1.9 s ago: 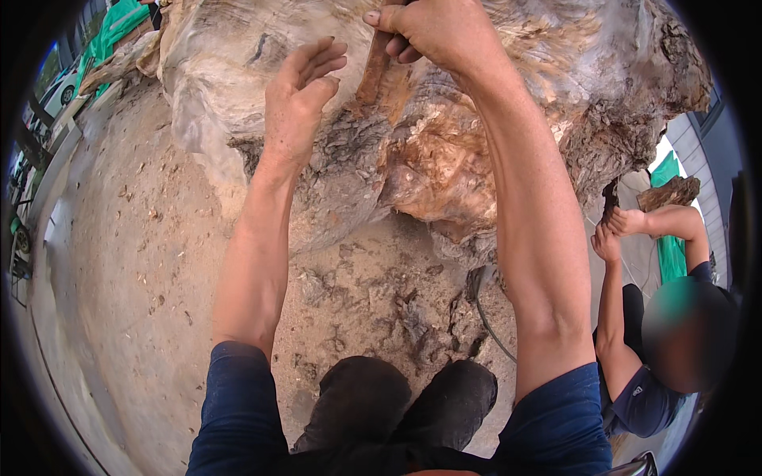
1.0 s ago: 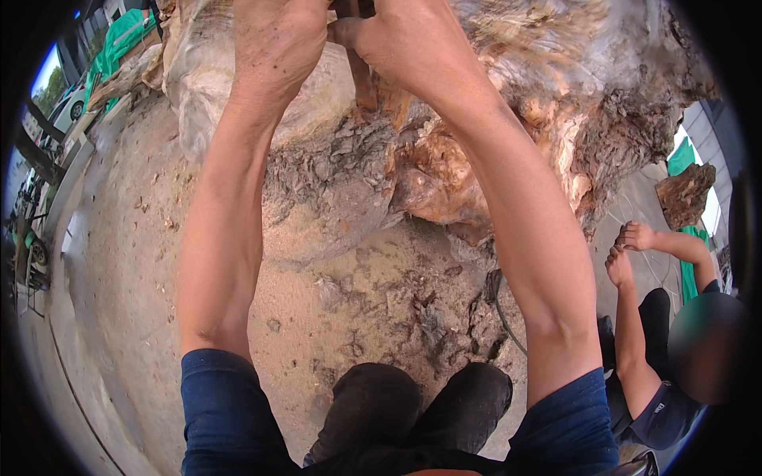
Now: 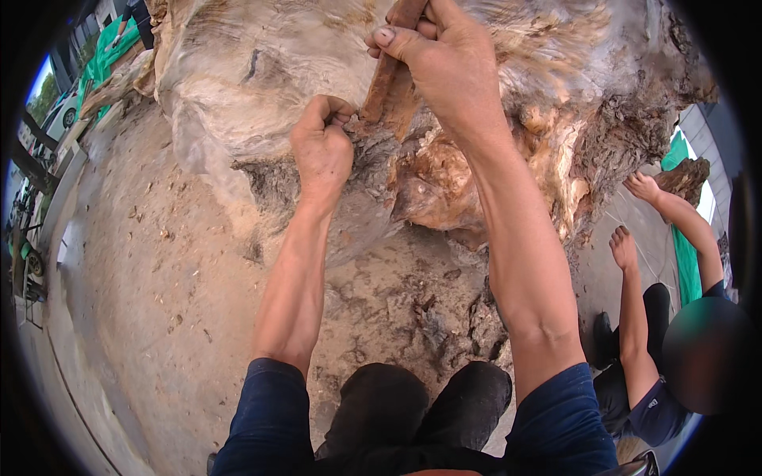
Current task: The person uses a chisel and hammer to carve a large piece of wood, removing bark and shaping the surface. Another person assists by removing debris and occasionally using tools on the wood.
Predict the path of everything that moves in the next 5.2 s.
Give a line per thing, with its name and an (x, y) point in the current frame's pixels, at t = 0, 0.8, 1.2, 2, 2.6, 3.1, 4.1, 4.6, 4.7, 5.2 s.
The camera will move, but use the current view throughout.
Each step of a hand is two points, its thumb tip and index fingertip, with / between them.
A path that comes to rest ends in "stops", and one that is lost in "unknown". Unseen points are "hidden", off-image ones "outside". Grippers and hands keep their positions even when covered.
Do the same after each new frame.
rusty flat metal chisel: (394, 50) (398, 60) (432, 56) (378, 65) (379, 65) (349, 101) (307, 62) (283, 138) (261, 121) (291, 78)
left hand: (329, 131)/(349, 110) (340, 123)/(354, 107) (328, 198)/(344, 192) (315, 155)/(328, 126) (311, 159)/(325, 130) (298, 132)/(301, 100) outside (234, 41)/(235, 51) (194, 33)/(194, 44) outside
right hand: (382, 32)/(384, 9) (393, 37)/(392, 24) (407, 76)/(409, 67) outside outside outside (384, 156)/(417, 141) (393, 162)/(415, 142) (396, 170)/(412, 146) (387, 179)/(409, 149)

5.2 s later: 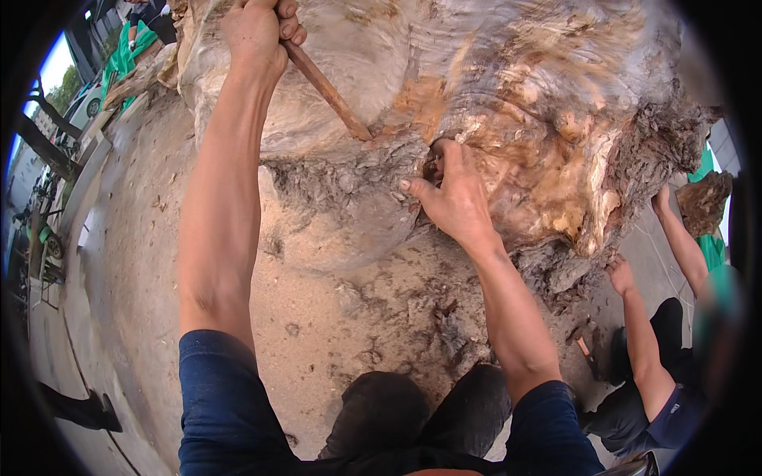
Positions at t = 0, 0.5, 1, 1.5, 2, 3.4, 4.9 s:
rusty flat metal chisel: (312, 74) (322, 76) (379, 186) (425, 283) (452, 344) (477, 309) (518, 222)
left hand: outside outside (371, 297)/(369, 273) (492, 363)/(503, 352) (379, 261)/(364, 232) (431, 278)/(428, 250) (357, 222)/(348, 203)
right hand: (413, 182)/(437, 151) (408, 177)/(440, 150) (409, 249)/(403, 244) (439, 297)/(425, 301) (439, 318)/(426, 313) (461, 292)/(449, 284) (529, 199)/(512, 206)

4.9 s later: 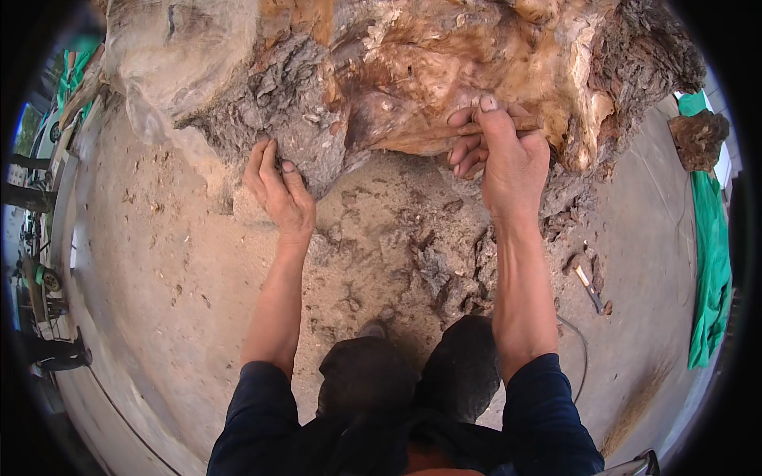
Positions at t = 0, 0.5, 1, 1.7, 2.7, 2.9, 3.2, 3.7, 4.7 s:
rusty flat metal chisel: (476, 129) (413, 97) hidden hidden (628, 252) (625, 206) (600, 178) (591, 156) (569, 141)
left hand: (286, 162)/(272, 143) (296, 164)/(276, 143) (343, 178)/(349, 170) (326, 137)/(345, 135) (318, 138)/(310, 142) (395, 136)/(377, 118) (555, 97)/(556, 79) (557, 105)/(541, 75) (557, 105)/(572, 81)
right hand: (486, 97)/(467, 109) (411, 70)/(406, 90) (364, 72)/(374, 85) (392, 119)/(396, 113) (610, 291)/(618, 273) (601, 253)/(614, 242) (580, 223)/(592, 202) (590, 195)/(586, 160) (560, 182)/(575, 154)

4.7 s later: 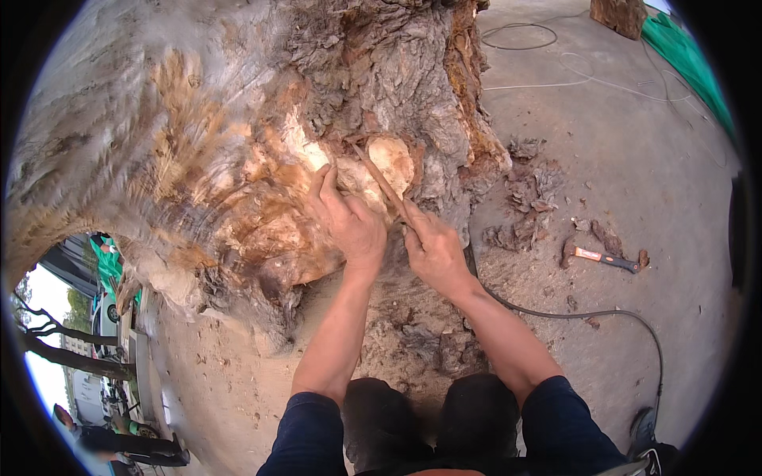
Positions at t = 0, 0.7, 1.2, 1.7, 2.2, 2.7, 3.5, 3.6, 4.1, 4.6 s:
rusty flat metal chisel: (393, 196) (431, 226) (456, 242) (454, 265) (457, 273) (441, 265) (465, 282) (451, 276) (439, 279) (449, 268)
left hand: (344, 192)/(334, 168) (362, 149)/(364, 137) (403, 149)/(426, 144) (409, 140)/(429, 138) (394, 218)/(390, 228) (387, 231)/(391, 228) (395, 226)/(398, 235) (393, 251)/(395, 255) (376, 248)/(376, 241) (405, 259)/(406, 249)
right hand: (411, 233)/(407, 201) (440, 276)/(444, 243) (462, 279)/(467, 249) (466, 292)/(463, 266) (465, 299)/(463, 274) (459, 294)/(453, 264) (480, 310)/(474, 283) (471, 306)/(465, 279) (456, 308)/(449, 285) (465, 302)/(459, 275)

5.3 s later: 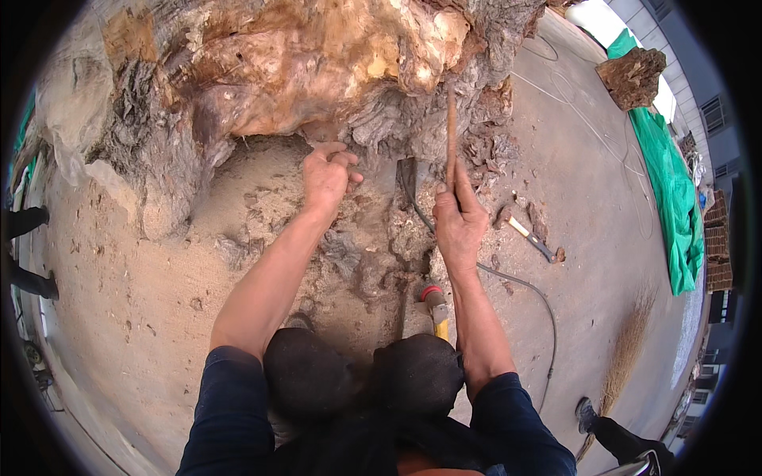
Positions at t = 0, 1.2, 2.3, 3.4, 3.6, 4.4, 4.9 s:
rusty flat metal chisel: (451, 155) (424, 178) (412, 143) (302, 68) (310, 68) (315, 64) (273, 85)
left hand: (343, 157)/(342, 148) (340, 147)/(342, 138) (333, 159)/(334, 138) (361, 97)/(362, 85) (355, 98)/(356, 78) (301, 150)/(306, 131) (297, 169)/(302, 151)
right hand: (441, 192)/(452, 165) (428, 216)/(431, 185) (441, 167)/(425, 143) (269, 39)/(273, 31) (270, 6)/(278, 19) (264, 5)/(271, 19) (241, 52)/(267, 62)

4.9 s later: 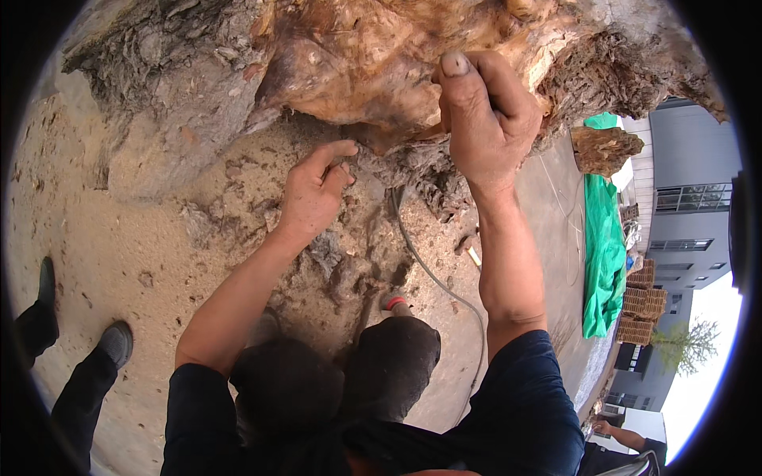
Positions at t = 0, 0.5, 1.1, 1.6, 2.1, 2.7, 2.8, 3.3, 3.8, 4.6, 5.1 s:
rusty flat metal chisel: (445, 109) (469, 114) (500, 241) (480, 250) (423, 197) (378, 152) (380, 153) (392, 156) (393, 158) (399, 140) (414, 156)
left hand: (342, 166)/(354, 148) (340, 166)/(354, 142) (408, 159)/(422, 133) (441, 186)/(431, 175) (422, 202)/(421, 203) (376, 162)/(367, 153) (378, 163)/(372, 150) (382, 174)/(381, 150) (386, 174)/(386, 150) (383, 156)/(385, 135) (402, 175)/(399, 160)
right hand: (442, 51)/(438, 72) (439, 54)/(439, 97) (529, 199)/(511, 223) (497, 224)/(483, 234) (377, 329)/(391, 299) (443, 189)/(485, 185) (440, 181)/(482, 183) (439, 174)/(478, 182) (437, 177)/(478, 182) (446, 174)/(476, 180) (450, 173)/(476, 180)

